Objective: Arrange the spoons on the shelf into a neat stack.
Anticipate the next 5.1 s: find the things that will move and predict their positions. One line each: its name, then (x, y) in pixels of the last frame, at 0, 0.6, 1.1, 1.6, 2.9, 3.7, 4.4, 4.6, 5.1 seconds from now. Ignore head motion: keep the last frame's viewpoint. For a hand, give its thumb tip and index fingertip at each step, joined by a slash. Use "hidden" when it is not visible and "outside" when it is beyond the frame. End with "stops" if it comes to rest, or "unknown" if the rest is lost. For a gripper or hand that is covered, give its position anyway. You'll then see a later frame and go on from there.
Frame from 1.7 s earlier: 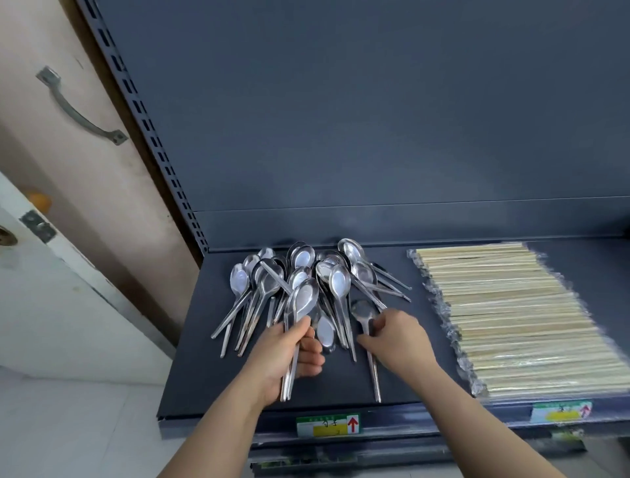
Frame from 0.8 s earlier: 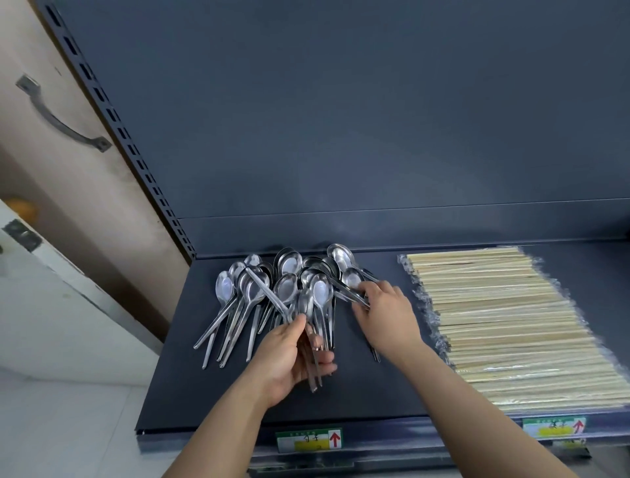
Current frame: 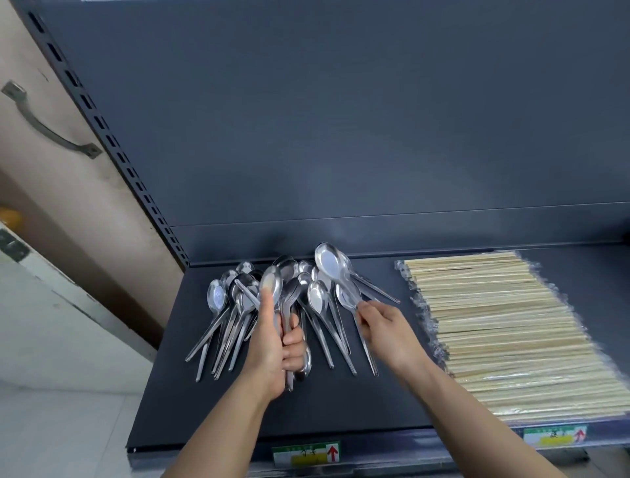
stack of metal spoons: (279, 313) (267, 333) (277, 331) (281, 367) (256, 336) (290, 315) (291, 323) (297, 318) (272, 320)
metal spoon: (343, 281) (303, 311) (282, 330) hidden hidden hidden hidden hidden hidden
metal spoon: (330, 325) (330, 325) (330, 325) (330, 325) (306, 315) (306, 309) (299, 307) (298, 309) hidden
metal spoon: (361, 330) (361, 330) (361, 330) (361, 330) (361, 330) (361, 330) (361, 330) (361, 330) (353, 308)
left hand: (271, 284)/(293, 324) (282, 299)/(299, 324) (292, 313)/(298, 340) (301, 344)/(299, 367) (268, 320)/(264, 346) (302, 291)/(304, 322) (286, 290)/(311, 313) (300, 292)/(318, 309) (274, 302)/(280, 314)
right hand: (362, 307)/(364, 325) (326, 347)/(331, 361) (311, 328)/(313, 349) (352, 227)/(345, 228) (316, 323)/(320, 321) (324, 327)/(322, 330) (317, 329)/(312, 330) (315, 329)/(304, 319) (370, 326)/(372, 325)

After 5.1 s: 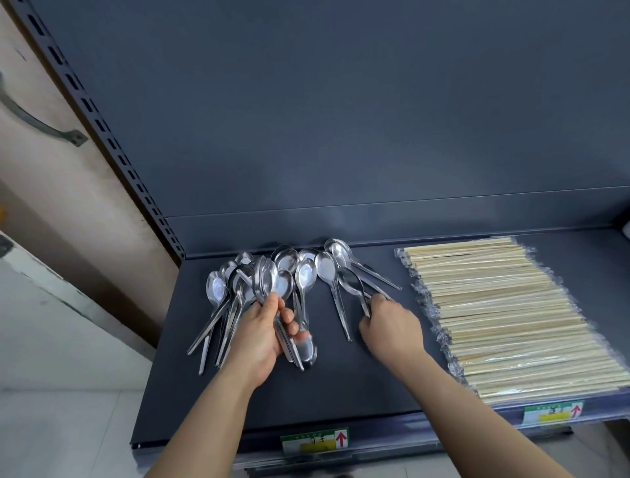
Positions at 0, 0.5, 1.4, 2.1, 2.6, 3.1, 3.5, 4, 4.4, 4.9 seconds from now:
stack of metal spoons: (276, 310) (275, 315) (321, 296) (319, 296) (308, 293) (305, 292) (309, 293) (309, 292) (303, 299) (291, 312)
metal spoon: (360, 296) (340, 284) (348, 282) hidden hidden hidden hidden hidden hidden hidden
metal spoon: (335, 294) (335, 280) (334, 282) hidden hidden hidden hidden hidden hidden hidden
metal spoon: (358, 276) (358, 276) (358, 276) (358, 276) (359, 269) (359, 259) (340, 258) (316, 288) (313, 301) hidden
left hand: (277, 292)/(284, 304) (276, 296)/(285, 311) (325, 285)/(338, 287) (326, 282)/(332, 285) (311, 281)/(320, 281) (303, 273)/(318, 276) (305, 276)/(318, 282) (310, 286)/(328, 281) (304, 294)/(323, 288) (291, 274)/(300, 284)
right hand: (373, 313)/(375, 312) (348, 295)/(356, 294) (347, 299)/(346, 321) (340, 304)/(323, 282) (383, 284)/(375, 274) (381, 267)/(376, 260) (356, 275)/(360, 281) (316, 313)/(313, 291) (316, 327)/(313, 320) (314, 333)/(319, 335)

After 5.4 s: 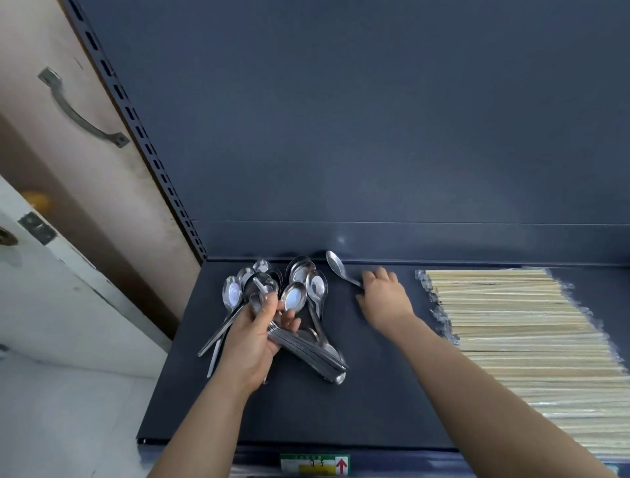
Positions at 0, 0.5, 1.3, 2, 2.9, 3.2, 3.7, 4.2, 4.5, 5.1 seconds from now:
stack of metal spoons: (290, 338) (284, 360) (274, 364) (256, 345) (246, 362) (251, 363) (238, 367) (270, 342) (270, 349) (250, 362)
metal spoon: (350, 279) (333, 319) (372, 284) (301, 315) hidden hidden hidden hidden hidden hidden
metal spoon: hidden (328, 361) (316, 307) (275, 331) (265, 356) hidden hidden hidden hidden hidden
metal spoon: hidden hidden (323, 311) (323, 311) (342, 300) (308, 295) (293, 298) (305, 305) (311, 329) (279, 355)
metal spoon: hidden (285, 317) (285, 317) (285, 317) (285, 317) (285, 317) (280, 304) (284, 315) (290, 333) hidden
left hand: (276, 295)/(283, 301) (269, 308)/(278, 307) (283, 331)/(282, 312) (250, 296)/(258, 295) (242, 314)/(248, 304) (245, 315)/(248, 306) (239, 324)/(241, 313) (256, 289)/(276, 296) (261, 293)/(274, 296) (250, 309)/(257, 309)
right hand: (365, 290)/(367, 280) (320, 341)/(344, 347) (341, 288)/(354, 303) (292, 327)/(298, 342) (348, 316)/(351, 305) (310, 310)/(315, 304) (278, 309)/(285, 315) (284, 326)/(281, 315) (307, 346)/(280, 331) (269, 334)/(263, 343)

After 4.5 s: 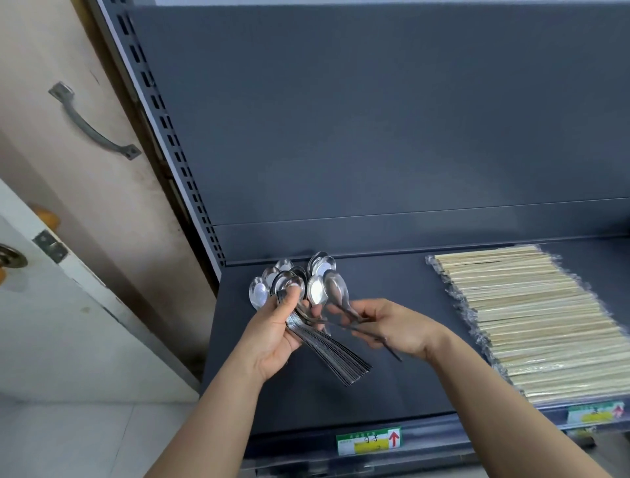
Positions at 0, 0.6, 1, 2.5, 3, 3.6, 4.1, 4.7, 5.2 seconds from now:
stack of metal spoons: (315, 338) (296, 353) (281, 356) (292, 329) (305, 333) (293, 337) (253, 352) (267, 355) (273, 353)
metal spoon: (354, 313) (325, 342) hidden hidden hidden hidden hidden hidden hidden
metal spoon: (320, 304) (320, 304) (313, 301) (338, 270) (320, 304) hidden hidden hidden hidden
metal spoon: (322, 270) (322, 270) (322, 270) (318, 259) (347, 287) (291, 318) (250, 335) (257, 340) (269, 339)
metal spoon: hidden hidden hidden hidden hidden hidden hidden (311, 293) (336, 289)
metal spoon: hidden hidden hidden hidden hidden hidden hidden (301, 293) (321, 289)
left hand: (300, 286)/(310, 289) (291, 303)/(294, 303) (268, 306)/(272, 306) (279, 289)/(276, 281) (296, 299)/(292, 285) (275, 288)/(288, 292) (243, 295)/(243, 299) (265, 299)/(272, 301) (262, 298)/(266, 300)
right hand: (349, 331)/(324, 319) (312, 324)/(304, 334) (340, 320)/(341, 326) (356, 294)/(367, 298) (359, 298)/(368, 319) (307, 331)/(290, 319) (296, 314)/(283, 315) (310, 303)/(313, 304) (335, 296)/(334, 304)

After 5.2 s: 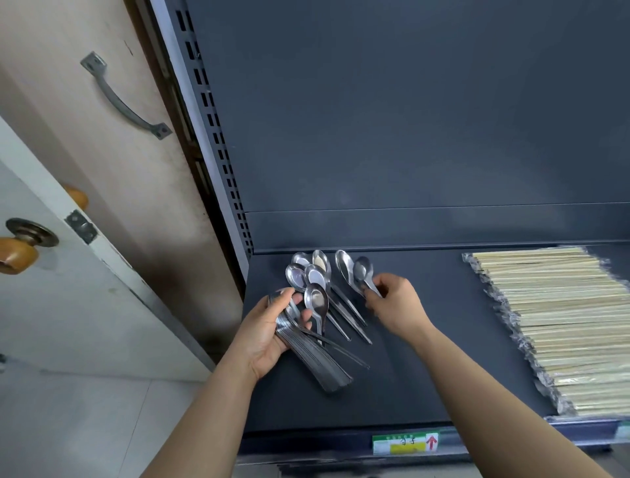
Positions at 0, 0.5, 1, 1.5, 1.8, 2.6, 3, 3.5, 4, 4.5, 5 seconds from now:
stack of metal spoons: (307, 347) (327, 334) (337, 342) (337, 344) (334, 349) (288, 353) (303, 347) (302, 339) (300, 333) (314, 329) (313, 337)
metal spoon: (371, 284) (359, 309) (362, 315) (347, 325) (336, 331) hidden hidden hidden hidden hidden hidden
metal spoon: (354, 283) (336, 312) (344, 332) hidden hidden hidden hidden hidden hidden hidden hidden
metal spoon: (318, 315) (318, 315) (318, 315) (318, 315) (318, 315) (328, 311) (320, 333) hidden hidden hidden hidden
metal spoon: hidden hidden hidden hidden hidden hidden (321, 293) (326, 295) (335, 283) (343, 271) hidden
metal spoon: (330, 281) (330, 281) (330, 281) (330, 281) (330, 281) (330, 281) (330, 281) (330, 281) (332, 270) (340, 264) hidden
left hand: (296, 291)/(300, 292) (305, 280)/(322, 282) (323, 288)/(329, 290) (326, 288)/(331, 295) (326, 301)/(322, 296) (279, 301)/(282, 296) (292, 296)/(295, 291) (288, 289)/(290, 287) (284, 283)/(287, 283) (296, 279)/(298, 278) (300, 290)/(299, 285)
right hand: (369, 291)/(369, 299) (353, 313)/(370, 322) (360, 318)/(378, 331) (350, 337)/(334, 331) (343, 334)/(324, 327) (328, 315)/(332, 322) (316, 322)/(329, 340) (348, 296)/(347, 298) (347, 291)/(353, 297) (362, 282)/(362, 297) (345, 317)/(334, 330)

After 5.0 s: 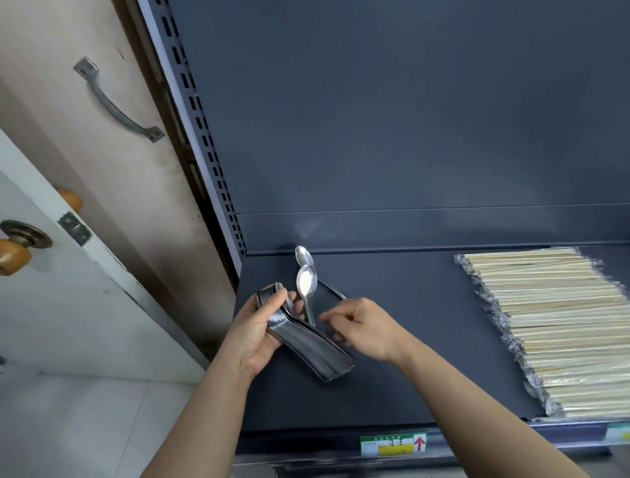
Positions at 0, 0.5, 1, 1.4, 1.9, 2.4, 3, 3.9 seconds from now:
stack of metal spoons: (302, 337) (272, 352) (296, 329) (288, 324) (300, 319) (329, 327) (353, 310) (379, 330)
metal spoon: (307, 299) (304, 300) (300, 311) hidden hidden hidden hidden hidden
metal spoon: (319, 280) (319, 280) (319, 280) (314, 273) (306, 297) hidden hidden hidden
left hand: (290, 291)/(289, 286) (257, 302)/(258, 299) (281, 285)/(279, 279) (272, 282)/(270, 279) (282, 277)/(282, 277) (311, 284)/(312, 273) (332, 312)/(334, 294) (361, 307)/(371, 276)
right hand: (334, 318)/(323, 330) (330, 317)/(335, 327) (321, 312)/(319, 321) (340, 290)/(342, 287) (334, 305)/(329, 312) (341, 322)/(327, 342) (374, 326)/(368, 310) (364, 353)/(395, 344)

